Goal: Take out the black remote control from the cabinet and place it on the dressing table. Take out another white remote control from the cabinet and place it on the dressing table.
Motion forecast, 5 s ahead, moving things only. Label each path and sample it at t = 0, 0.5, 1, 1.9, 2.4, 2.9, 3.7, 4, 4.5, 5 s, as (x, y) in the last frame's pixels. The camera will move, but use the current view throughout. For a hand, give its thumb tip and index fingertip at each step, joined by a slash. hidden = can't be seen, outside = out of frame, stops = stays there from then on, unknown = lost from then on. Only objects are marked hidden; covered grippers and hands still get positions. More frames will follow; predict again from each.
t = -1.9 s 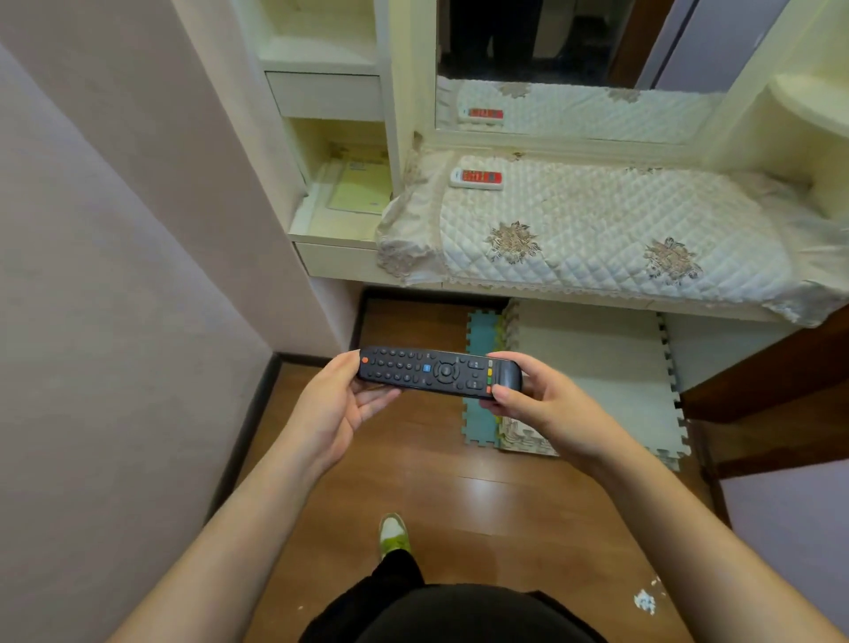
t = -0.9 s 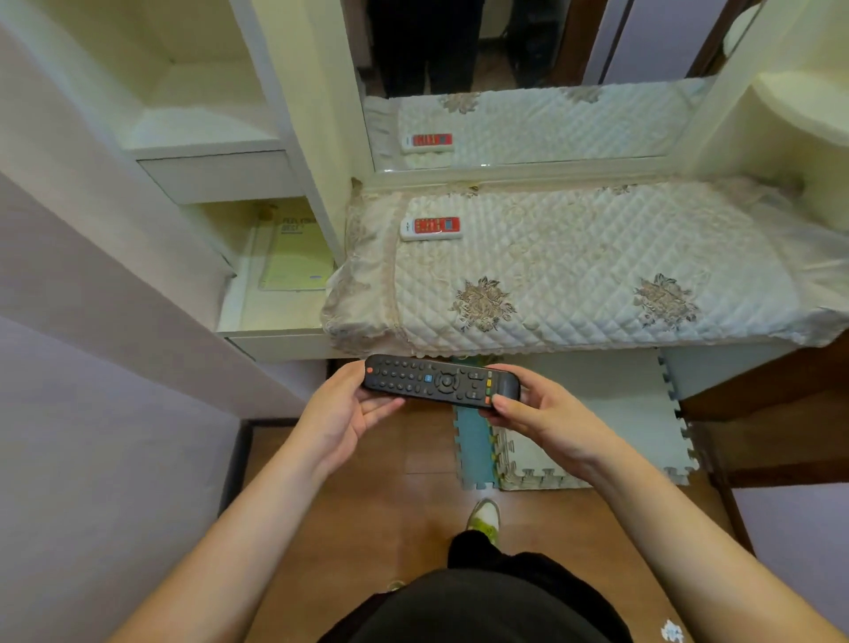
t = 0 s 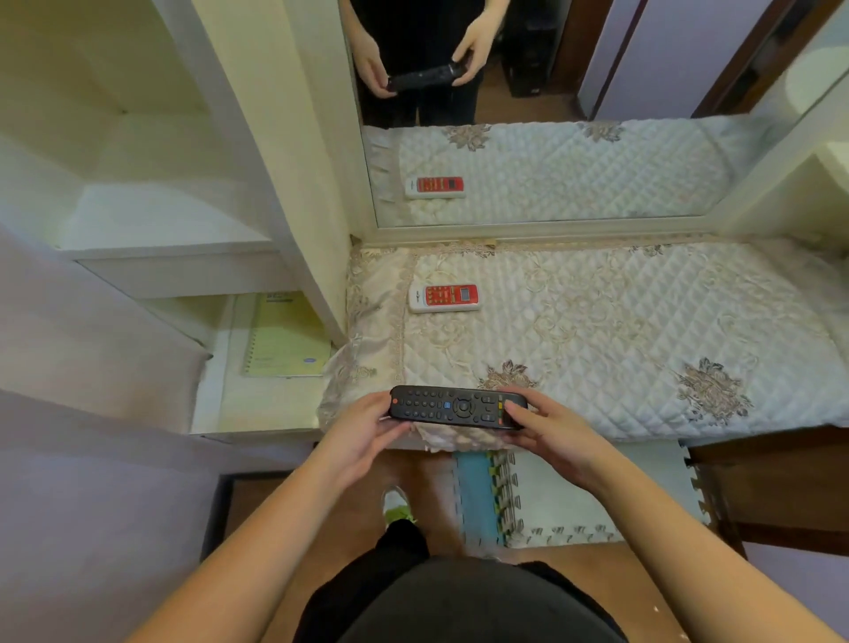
black remote control: (458, 407) (440, 383) (451, 361) (461, 364) (468, 366) (468, 364) (468, 364) (468, 364) (468, 364) hidden
left hand: (394, 399)/(406, 395) (381, 372)/(396, 373) (401, 363)/(408, 356) (410, 378)/(409, 358) (411, 367)/(415, 354) (418, 345)/(417, 339) (371, 434)/(343, 407) (278, 540)/(245, 502) outside outside
right hand: (505, 406)/(494, 393) (485, 369)/(471, 373) (503, 349)/(490, 349) (521, 351)/(503, 352) (524, 348)/(519, 346) (510, 333)/(505, 334) (401, 410)/(397, 381) (323, 506)/(311, 466) outside outside

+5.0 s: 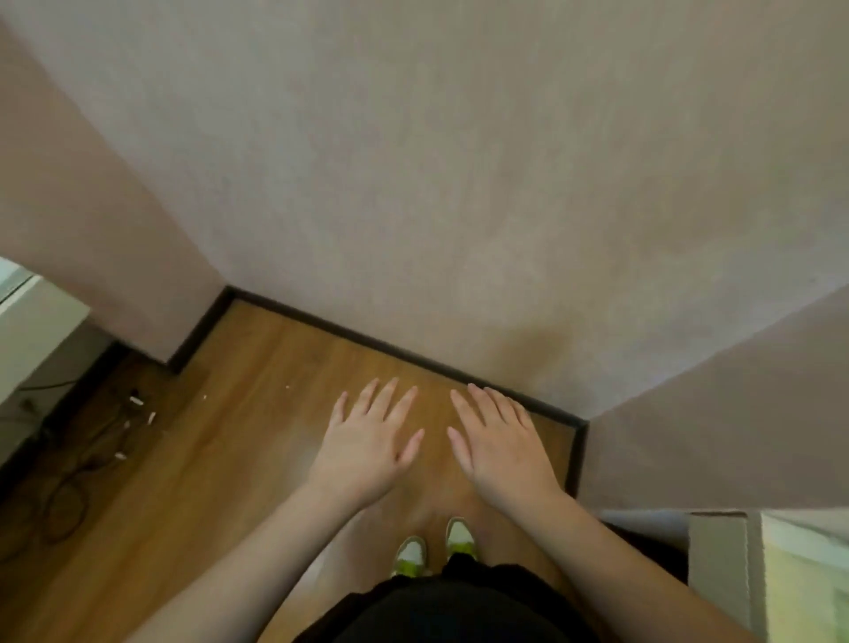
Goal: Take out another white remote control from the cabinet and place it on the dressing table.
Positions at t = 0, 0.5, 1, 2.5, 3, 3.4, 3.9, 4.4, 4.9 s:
left hand: (421, 429)/(415, 382) (316, 430)/(297, 401) (52, 586)/(12, 550) outside outside outside outside unknown
right hand: (452, 429)/(458, 395) (362, 412)/(359, 386) (108, 539)/(103, 495) outside outside outside outside unknown

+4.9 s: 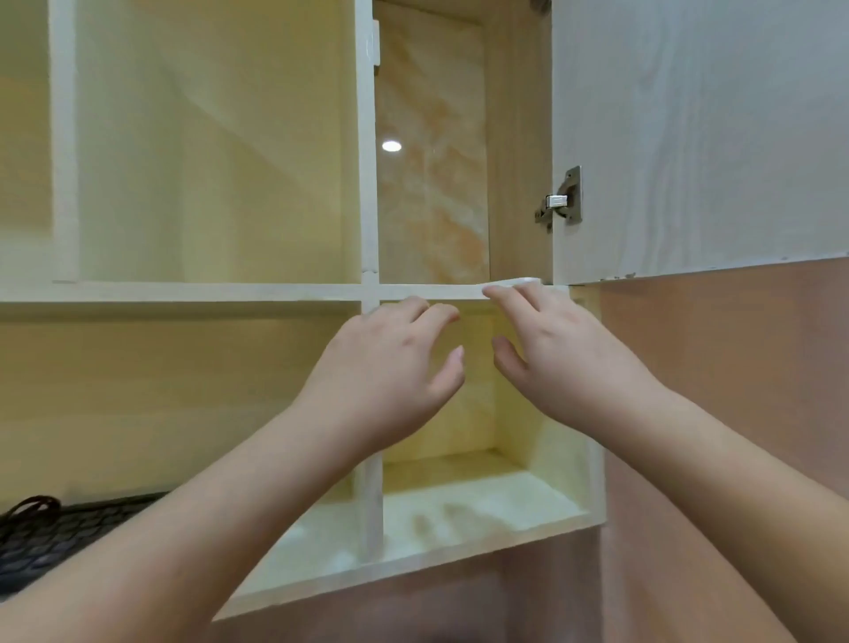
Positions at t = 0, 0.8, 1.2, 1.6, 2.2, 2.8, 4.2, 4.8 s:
white remote control with red face: (515, 282) (486, 287) (472, 289) (465, 287) (482, 251) (522, 304) hidden hidden
left hand: (465, 345)/(458, 310) (490, 259)/(477, 232) (473, 261)/(450, 245) (459, 260)/(439, 236) (459, 261)/(427, 226) (497, 335)/(493, 248) unknown
right hand: (495, 335)/(489, 286) (496, 265)/(490, 258) (490, 280)/(497, 292) (480, 281)/(493, 290) (482, 255)/(491, 225) (506, 329)/(503, 245) unknown

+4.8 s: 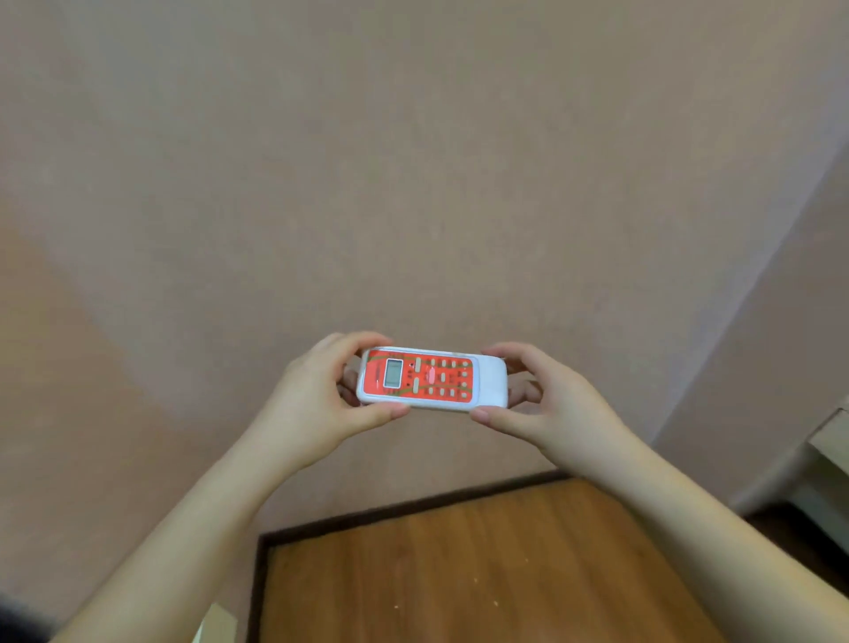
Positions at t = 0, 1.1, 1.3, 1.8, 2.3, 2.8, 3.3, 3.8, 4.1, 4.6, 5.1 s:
white remote control with red face: (432, 379) outside outside outside outside outside outside outside outside outside outside
left hand: (406, 411)/(398, 348) outside/(821, 592) (846, 634)/outside outside outside outside outside outside outside outside outside
right hand: (469, 413)/(480, 353) outside outside outside outside outside outside outside outside outside outside

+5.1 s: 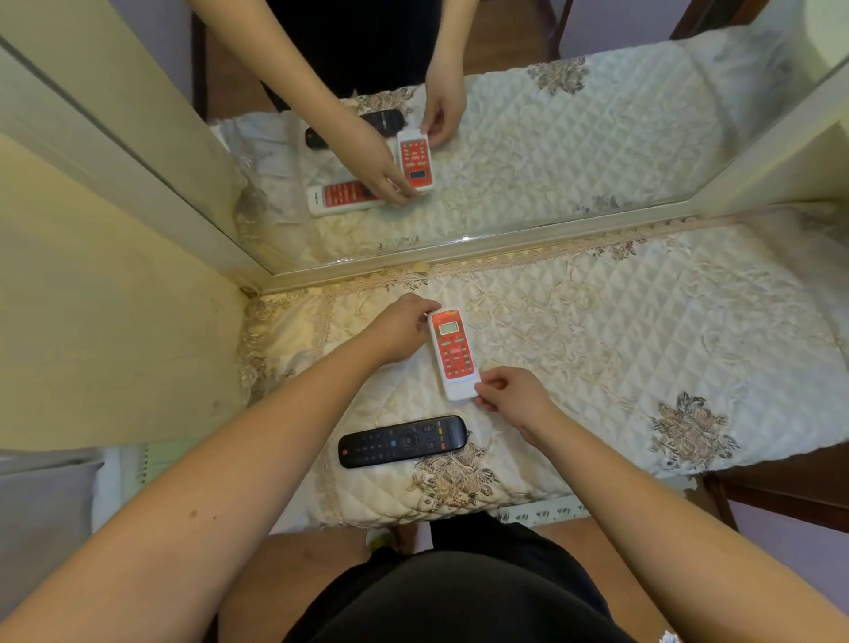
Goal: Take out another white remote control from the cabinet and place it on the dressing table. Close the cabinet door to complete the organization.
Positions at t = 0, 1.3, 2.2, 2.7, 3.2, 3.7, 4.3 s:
left hand: (423, 326)/(441, 313) (410, 317)/(419, 292) (353, 471)/(340, 427) (286, 577)/(258, 536) outside outside outside
right hand: (480, 389)/(476, 387) (480, 383)/(475, 394) (418, 434)/(417, 397) (345, 532)/(336, 476) outside outside outside

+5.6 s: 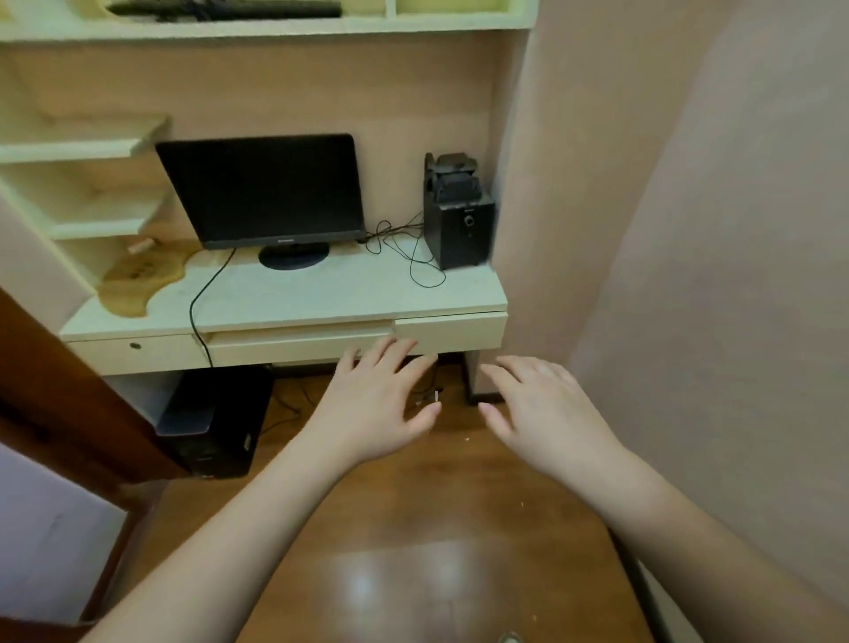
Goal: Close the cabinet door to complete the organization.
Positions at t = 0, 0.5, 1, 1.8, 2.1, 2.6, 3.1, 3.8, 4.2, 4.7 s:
left hand: (440, 400)/(433, 347) (532, 235)/(527, 186) (507, 108)/(505, 66) outside outside outside outside outside outside outside
right hand: (482, 404)/(485, 365) (558, 236)/(552, 205) (527, 104)/(525, 80) outside outside outside outside outside outside outside

